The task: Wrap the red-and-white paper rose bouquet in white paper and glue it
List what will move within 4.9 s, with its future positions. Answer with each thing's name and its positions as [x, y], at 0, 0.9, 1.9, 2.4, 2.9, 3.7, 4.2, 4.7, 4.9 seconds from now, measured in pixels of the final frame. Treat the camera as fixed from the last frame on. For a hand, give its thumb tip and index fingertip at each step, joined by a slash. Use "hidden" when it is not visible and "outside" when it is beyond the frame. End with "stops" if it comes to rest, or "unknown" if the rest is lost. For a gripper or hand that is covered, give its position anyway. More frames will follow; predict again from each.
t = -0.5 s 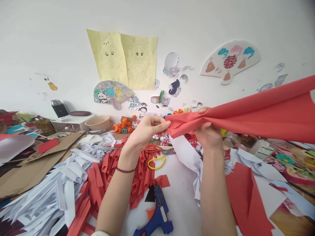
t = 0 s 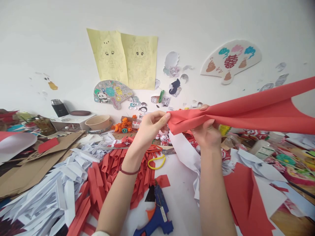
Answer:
red pleated wrapping paper: [244, 113] [231, 109] [234, 111] [233, 108] [232, 109] [240, 113] [246, 115] [249, 119] [250, 121]
left hand: [172, 114]/[171, 123] [172, 112]/[170, 125] [184, 126]/[173, 139] [183, 124]/[181, 132] [180, 120]/[174, 132] [179, 123]/[173, 134] [180, 125]/[170, 137] [180, 124]/[170, 136] [180, 125]/[171, 134]
right hand: [209, 117]/[202, 108] [207, 113]/[199, 108] [208, 122]/[203, 113] [197, 124]/[188, 120] [190, 127]/[186, 123] [199, 126]/[197, 124] [202, 126]/[201, 124] [205, 126]/[203, 121] [204, 126]/[203, 121]

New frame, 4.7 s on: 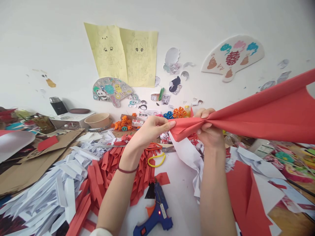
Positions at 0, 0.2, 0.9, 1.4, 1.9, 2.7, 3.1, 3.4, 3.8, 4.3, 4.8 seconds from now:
red pleated wrapping paper: [251, 117] [252, 119] [245, 113] [243, 110] [241, 111] [227, 107] [225, 108] [231, 107] [228, 103] [230, 103] [223, 103]
left hand: [181, 122]/[170, 134] [180, 123]/[171, 132] [175, 115]/[174, 125] [175, 115]/[172, 123] [174, 114]/[172, 122] [170, 117]/[182, 112] [171, 121]/[183, 118] [174, 115]/[183, 113] [174, 116]/[181, 117] [174, 118]/[178, 117] [171, 117]/[175, 116]
right hand: [205, 123]/[203, 119] [205, 124]/[204, 118] [209, 117]/[204, 106] [206, 119]/[199, 109] [205, 120]/[200, 108] [204, 113]/[200, 105] [200, 110]/[196, 108] [200, 108]/[198, 108] [200, 105]/[198, 113] [200, 102]/[198, 111] [195, 103]/[196, 108]

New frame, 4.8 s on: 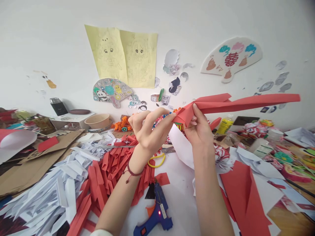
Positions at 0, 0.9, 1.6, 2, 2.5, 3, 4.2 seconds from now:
red pleated wrapping paper: [221, 105] [222, 104] [235, 108] [239, 108] [225, 110] [223, 109] [264, 112]
left hand: [170, 118]/[174, 117] [174, 120]/[177, 124] [172, 116]/[172, 117] [171, 121]/[171, 118] [177, 114]/[175, 113] [176, 114]/[172, 118] [176, 116]/[173, 119]
right hand: [194, 104]/[195, 109] [191, 106]/[196, 112] [191, 105]/[194, 109] [189, 106]/[192, 110] [195, 105]/[197, 110] [191, 105]/[191, 113] [189, 106]/[187, 112]

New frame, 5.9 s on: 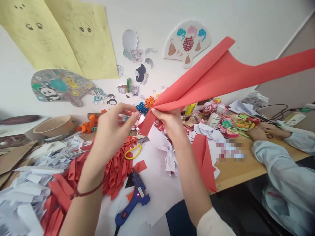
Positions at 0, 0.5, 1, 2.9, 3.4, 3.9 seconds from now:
red pleated wrapping paper: [209, 80] [212, 144] [186, 157] [291, 176] [212, 151] [212, 152]
left hand: [139, 114]/[139, 112] [170, 187]/[167, 190] [182, 232]/outside [235, 212]/[239, 206] [212, 185]/[213, 188] [210, 194]/[211, 183]
right hand: [152, 109]/[157, 107] [166, 182]/[173, 179] [187, 218]/[179, 203] unknown

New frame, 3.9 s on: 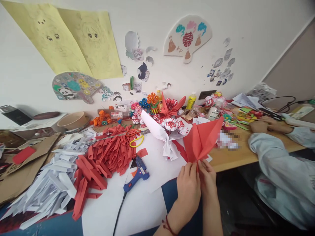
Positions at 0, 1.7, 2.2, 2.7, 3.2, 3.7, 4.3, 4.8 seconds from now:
red pleated wrapping paper: [202, 141] [197, 150] [197, 150] [196, 149] [198, 149] [201, 145] [217, 146] [219, 152]
left hand: [197, 173]/[198, 165] [200, 222]/[202, 226] [200, 223]/[201, 226] [204, 223]/[200, 226] [205, 223]/[200, 225] [201, 223]/[204, 232] [185, 176]/[184, 168] [179, 174]/[180, 166]
right hand: [198, 163]/[200, 161] [195, 162]/[197, 160] [195, 162]/[197, 160] [195, 162]/[198, 161] [195, 163]/[199, 161] [200, 164]/[201, 163] [184, 173]/[184, 169] [178, 173]/[181, 168]

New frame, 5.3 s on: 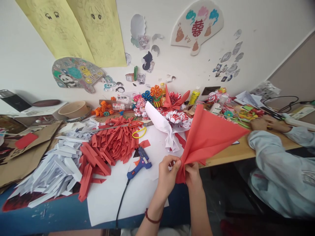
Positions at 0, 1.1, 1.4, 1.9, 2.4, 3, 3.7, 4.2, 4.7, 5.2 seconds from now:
red pleated wrapping paper: [206, 138] [198, 134] [199, 132] [198, 130] [200, 129] [214, 127] [198, 118] [204, 121] [175, 126] [159, 126]
left hand: [181, 160]/[182, 164] [180, 160]/[177, 159] [184, 163]/[185, 159] [183, 160]/[187, 159] [179, 163]/[184, 160] [181, 159]/[186, 150] [167, 149]/[171, 141] [174, 155]/[176, 147] [175, 158]/[170, 149] [170, 155]/[170, 154]
right hand: [182, 161]/[182, 160] [180, 161]/[180, 160] [184, 160]/[185, 158] [185, 159]/[185, 156] [182, 161]/[183, 156] [184, 156]/[184, 153] [171, 148]/[173, 146] unknown

